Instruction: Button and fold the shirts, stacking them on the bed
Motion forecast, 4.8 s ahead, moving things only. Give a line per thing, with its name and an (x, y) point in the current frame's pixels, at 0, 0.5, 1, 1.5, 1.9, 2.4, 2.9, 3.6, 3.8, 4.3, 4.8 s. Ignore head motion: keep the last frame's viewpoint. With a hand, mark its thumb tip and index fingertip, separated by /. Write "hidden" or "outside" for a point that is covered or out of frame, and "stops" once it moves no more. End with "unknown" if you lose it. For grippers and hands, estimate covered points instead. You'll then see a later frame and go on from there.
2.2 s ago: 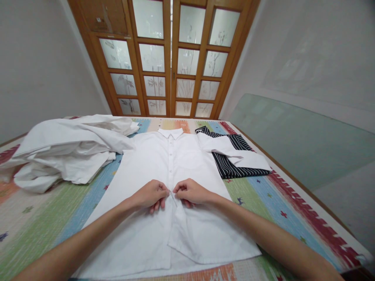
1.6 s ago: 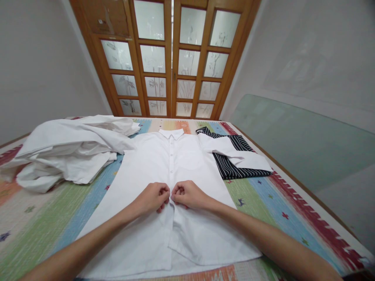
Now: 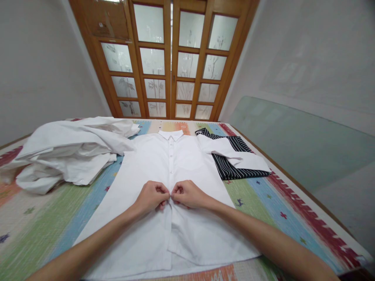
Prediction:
left hand: (169, 196)/(169, 197) (167, 196)/(168, 197) (164, 201)/(169, 202) (167, 232)/(165, 226) (171, 253)/(154, 240) (172, 179)/(173, 170) (173, 183)/(174, 170) stops
right hand: (175, 198)/(173, 200) (175, 198)/(174, 200) (173, 199)/(173, 199) (174, 230)/(173, 223) (179, 264)/(172, 258) (177, 192)/(177, 194) (170, 154)/(171, 147) (167, 147)/(168, 141) (167, 144)/(168, 140) (166, 145)/(168, 139) (167, 150)/(171, 142)

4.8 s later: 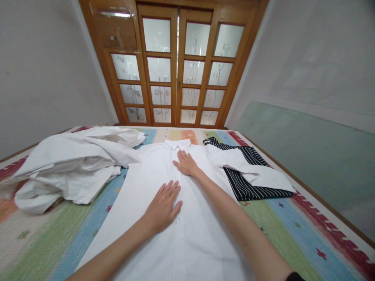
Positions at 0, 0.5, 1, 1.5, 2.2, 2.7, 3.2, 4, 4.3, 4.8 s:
left hand: (181, 203)/(182, 187) (171, 180)/(173, 172) (173, 157)/(170, 152) (160, 154)/(153, 149) (143, 153)/(143, 152) (138, 152)/(140, 152) (128, 147)/(128, 148) (176, 160)/(172, 155) (177, 162)/(173, 154) (179, 164)/(181, 159)
right hand: (174, 161)/(178, 153) (178, 163)/(179, 157) (180, 163)/(183, 155) (186, 157)/(191, 151) (186, 156)/(193, 151) unknown

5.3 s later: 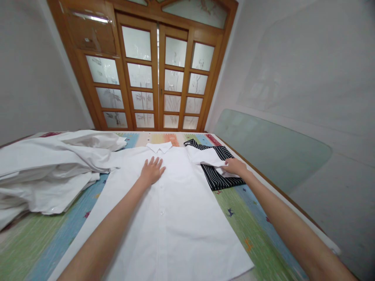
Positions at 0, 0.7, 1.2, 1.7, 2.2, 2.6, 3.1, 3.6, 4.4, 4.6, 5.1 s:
left hand: (163, 168)/(163, 162) (161, 170)/(161, 165) (160, 164)/(154, 153) (165, 166)/(166, 161) (169, 167)/(169, 171) (155, 162)/(159, 162) (156, 172)/(165, 162) (143, 163)/(144, 159) (126, 161)/(127, 157) (116, 161)/(117, 162) (124, 164)/(110, 159)
right hand: (223, 166)/(225, 165) (211, 142)/(214, 138) (171, 166)/(168, 166) (167, 177)/(166, 177) (166, 181)/(167, 182) (167, 177)/(166, 175) (186, 171)/(186, 168) (192, 170)/(196, 166) (193, 168)/(196, 165) stops

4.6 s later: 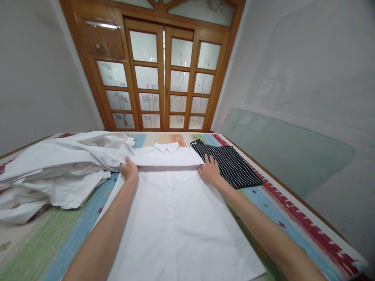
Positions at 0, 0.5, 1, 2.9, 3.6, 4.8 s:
left hand: (125, 160)/(126, 161) (133, 163)/(120, 158) (149, 164)/(152, 157) (159, 168)/(159, 164) (161, 171)/(160, 164) (154, 169)/(158, 163)

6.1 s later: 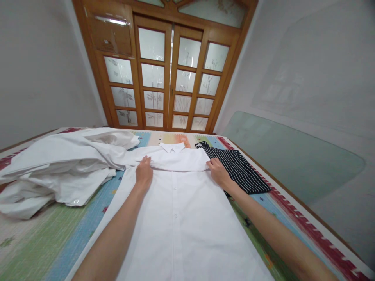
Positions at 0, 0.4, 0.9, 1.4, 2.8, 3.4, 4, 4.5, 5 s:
left hand: (145, 168)/(151, 159) (146, 163)/(149, 157) (145, 159)/(147, 153) (149, 162)/(151, 156) (148, 161)/(151, 157) (144, 162)/(147, 156) (143, 158)/(144, 153) (146, 158)/(149, 153) (141, 160)/(147, 154)
right hand: (212, 167)/(207, 168) (203, 177)/(204, 171) (200, 186)/(204, 174) (215, 175)/(217, 175) (212, 166)/(210, 162) (205, 166)/(201, 159) (204, 165)/(200, 163) (195, 171)/(199, 162) (192, 168)/(198, 161)

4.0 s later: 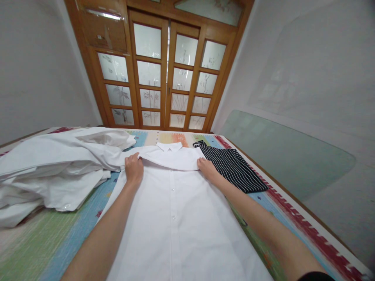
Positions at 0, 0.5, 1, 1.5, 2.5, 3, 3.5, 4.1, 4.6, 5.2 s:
left hand: (139, 158)/(140, 154) (143, 159)/(146, 153) (137, 161)/(143, 154) (152, 164)/(150, 154) (124, 153)/(122, 149) (82, 154)/(50, 146) (113, 142)/(118, 132) (176, 171)/(183, 168) (137, 162)/(138, 154) (130, 164)/(130, 162)
right hand: (202, 165)/(198, 163) (192, 171)/(196, 162) (190, 168)/(196, 161) (180, 160)/(184, 154) (178, 157)/(183, 151) (178, 157)/(183, 152) (178, 157)/(183, 152) (185, 150)/(180, 154) (183, 150)/(180, 155) (183, 153)/(180, 156)

